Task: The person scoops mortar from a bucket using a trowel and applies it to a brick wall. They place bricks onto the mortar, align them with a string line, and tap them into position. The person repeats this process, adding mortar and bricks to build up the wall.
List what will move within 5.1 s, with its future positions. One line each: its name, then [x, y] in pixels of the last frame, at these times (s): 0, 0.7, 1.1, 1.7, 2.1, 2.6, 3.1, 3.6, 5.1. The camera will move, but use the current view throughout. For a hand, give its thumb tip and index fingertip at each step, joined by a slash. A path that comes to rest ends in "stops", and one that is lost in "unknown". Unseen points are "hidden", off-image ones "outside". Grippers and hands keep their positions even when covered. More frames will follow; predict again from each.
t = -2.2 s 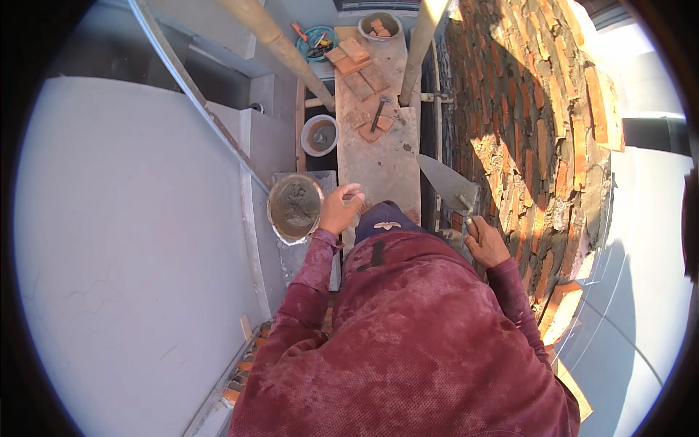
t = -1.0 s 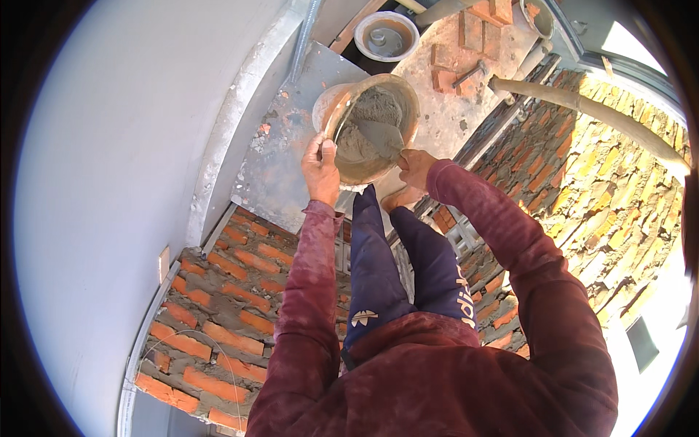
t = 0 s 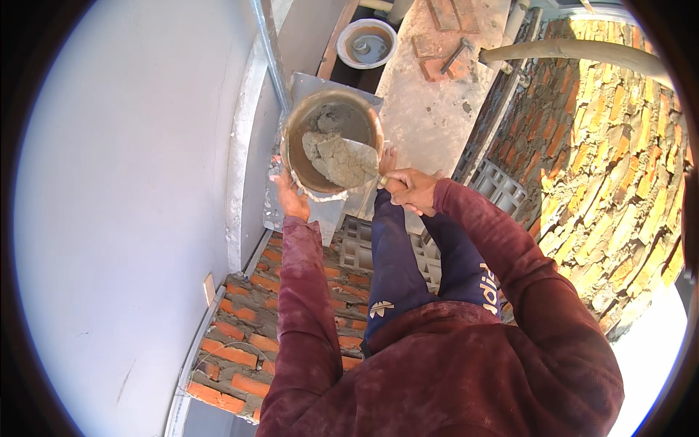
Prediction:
steel trowel with wooden handle: [352, 163] [605, 369] [587, 369] [576, 388] [583, 387] [578, 382] [588, 371] [576, 380] [537, 377]
tan mortar bucket: [332, 143] [334, 150] [361, 160] [375, 157] [386, 174] [384, 162] [363, 156] [361, 151] [365, 155]
left hand: [269, 177]/[284, 168] [339, 106]/[338, 105] [390, 128]/[379, 122] [402, 106]/[391, 105] [425, 128]/[413, 124] [419, 124]/[411, 117] [417, 138]/[409, 130] [400, 138]/[391, 131] [389, 114]/[383, 113]
right hand: [395, 205]/[383, 190] [562, 408]/[570, 389] [558, 387]/[565, 383] [543, 410]/[560, 407] [552, 412]/[570, 407] [550, 409]/[566, 403] [565, 400]/[572, 394] [557, 408]/[561, 403] [511, 385]/[513, 383]

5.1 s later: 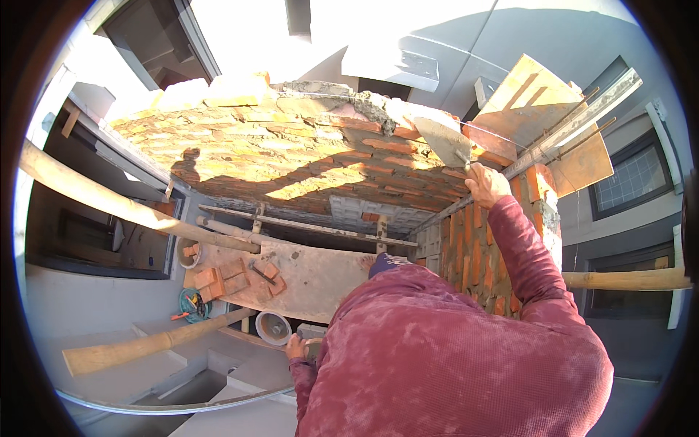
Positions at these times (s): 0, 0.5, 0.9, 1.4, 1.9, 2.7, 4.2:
steel trowel with wooden handle: [446, 143] [438, 161] [359, 228] [353, 266] [274, 323] [289, 272] [378, 81]
tan mortar bucket: [312, 350] [314, 361] [314, 361] [303, 359] [257, 353] [249, 297] [297, 188]
left hand: [292, 335]/[295, 333] [275, 329]/[277, 325] [338, 390]/[342, 396] [330, 377]/[339, 380] [273, 361]/[279, 366] [230, 295]/[221, 289] [259, 225]/[262, 241]
right hand: [462, 178]/[464, 169] [458, 197]/[461, 187] [399, 235]/[397, 225] [384, 257]/[378, 250] [306, 292]/[288, 293] [323, 274]/[315, 269] [421, 123]/[420, 116]

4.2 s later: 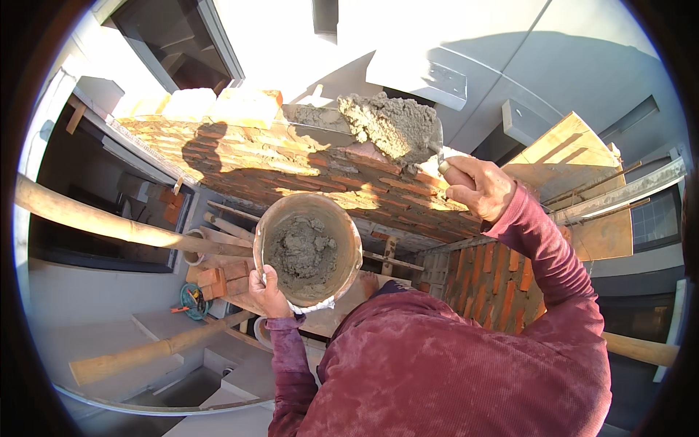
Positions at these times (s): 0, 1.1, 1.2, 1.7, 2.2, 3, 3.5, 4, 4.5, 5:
steel trowel with wooden handle: [410, 133] [418, 198] [418, 192] [374, 168] [370, 161] [317, 219] [322, 270] [298, 275] [310, 177] [335, 83]
tan mortar bucket: [307, 250] [320, 250] [316, 255] [274, 270] [277, 271] [298, 247] [299, 253] [288, 248] [261, 265] [250, 315]
left hand: [266, 266]/[269, 281] [279, 262]/[278, 278] [275, 262]/[273, 277] [238, 269]/[234, 283] [244, 268]/[241, 281] [268, 239]/[261, 252] [276, 245]/[268, 246] [267, 253]/[263, 275] [234, 276]/[238, 294] [232, 325]/[237, 337]
right hand: [451, 195]/[451, 182] [450, 248]/[450, 246] [431, 239]/[427, 248] [369, 211]/[367, 213] [372, 202]/[377, 199] [364, 244]/[364, 234] [352, 275]/[361, 274] [327, 284]/[332, 295] [360, 196]/[365, 210] [364, 128]/[373, 121]

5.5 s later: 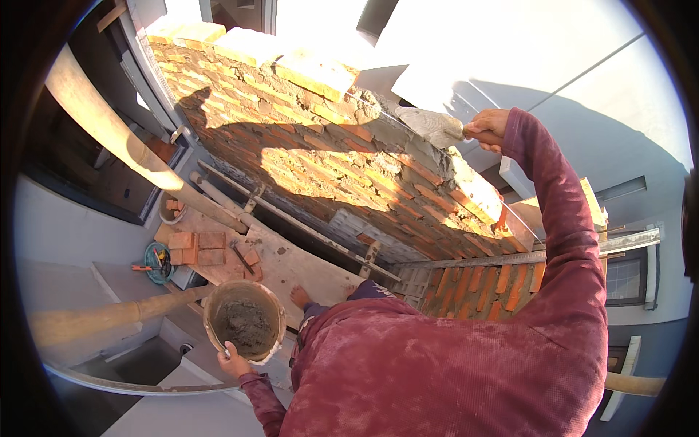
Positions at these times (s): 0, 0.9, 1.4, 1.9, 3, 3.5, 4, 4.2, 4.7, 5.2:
steel trowel with wooden handle: [430, 127] [364, 243] [280, 258] [272, 268] [272, 240] [305, 240] [374, 237] [405, 258] [393, 302] [404, 272]
tan mortar bucket: [245, 321] [292, 389] [293, 389] [263, 379] [263, 379] hidden hidden hidden hidden hidden
mortar-stained red brick: hidden [234, 277] [234, 277] [228, 268] [222, 280] [218, 269] [395, 79] [415, 100] [413, 119] [411, 122]
left hand: [226, 341]/[228, 347] [309, 403]/[311, 400] [304, 397]/[297, 408] [214, 261]/[210, 262] [192, 289]/[205, 264] [186, 278]/[205, 245] [359, 104]/[388, 54] [395, 108]/[424, 72] [393, 127]/[418, 103] [386, 130]/[410, 101]
right hand: [470, 124]/[471, 140] [401, 252]/[397, 246] [310, 270]/[308, 259] [285, 285]/[291, 279] [293, 257]/[297, 252] [331, 277]/[333, 266] [374, 283]/[379, 272] [393, 300]/[400, 295] [366, 328]/[371, 331] [373, 307]/[379, 310]

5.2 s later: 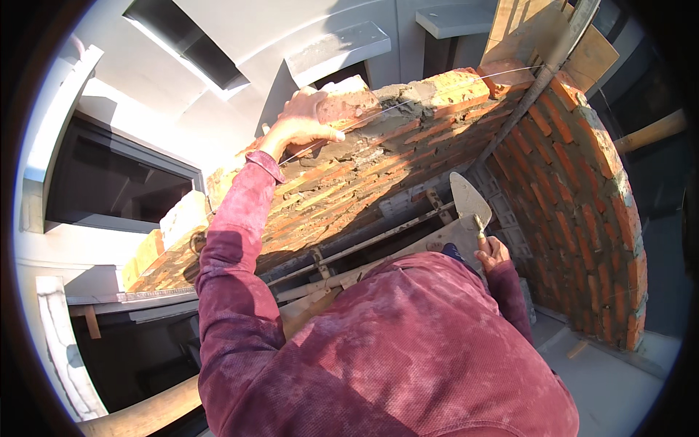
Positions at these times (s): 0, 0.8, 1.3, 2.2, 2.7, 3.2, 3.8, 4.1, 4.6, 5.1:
steel trowel with wooden handle: [471, 203] [327, 72] [314, 78] [302, 75] [309, 68] [329, 82] [324, 77] [324, 82] [318, 91] [307, 77]
mortar-stained red brick: [342, 104] [326, 119] [319, 124] [314, 127] [326, 122] stops
left hand: [334, 140]/[320, 96] [319, 135]/[302, 106] [308, 134]/[296, 112] [306, 142]/[296, 126] [308, 143]/[300, 123] [299, 143]/[293, 124] [307, 138]/[299, 118] stops
right hand: [478, 254]/[484, 249] [382, 115]/[379, 99] [361, 113]/[358, 93] [337, 112]/[333, 99] [352, 104]/[347, 88] [361, 114]/[358, 108] [369, 97]/[365, 86] [377, 111]/[374, 97] [366, 107]/[362, 99] [361, 103]/[353, 95]

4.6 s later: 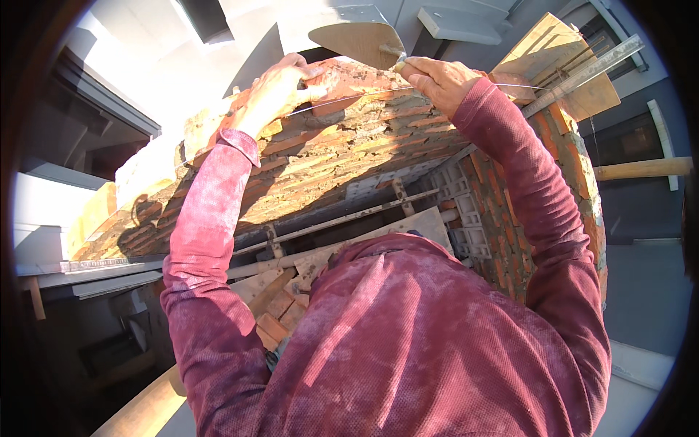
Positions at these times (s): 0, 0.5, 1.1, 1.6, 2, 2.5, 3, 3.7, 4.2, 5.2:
steel trowel with wooden handle: [362, 43] [357, 24] [361, 47] [357, 48] [406, 130] [332, 152] [393, 136] [486, 66] [367, 45] [274, 74]
mortar-stained red brick: [352, 84] [353, 81] [350, 84] [347, 85] [359, 78] [374, 72] [371, 70] [372, 71] [356, 78] [355, 80]
left hand: [325, 94]/[316, 75] [323, 92]/[316, 71] [325, 95]/[318, 72] [322, 95]/[319, 69] [314, 70]/[320, 58] [358, 73]/[344, 57] [349, 77]/[326, 67] [374, 132]/[354, 103] [404, 119]/[382, 79] [412, 129]/[387, 84]
right hand: [412, 75]/[404, 67] [412, 69]/[399, 59] [405, 75]/[401, 68] [402, 85]/[394, 71] [473, 179]/[467, 175] [388, 163]/[392, 154] [444, 151]/[447, 144] [532, 102]/[524, 81] [419, 42]/[415, 40] [307, 61]/[311, 55]

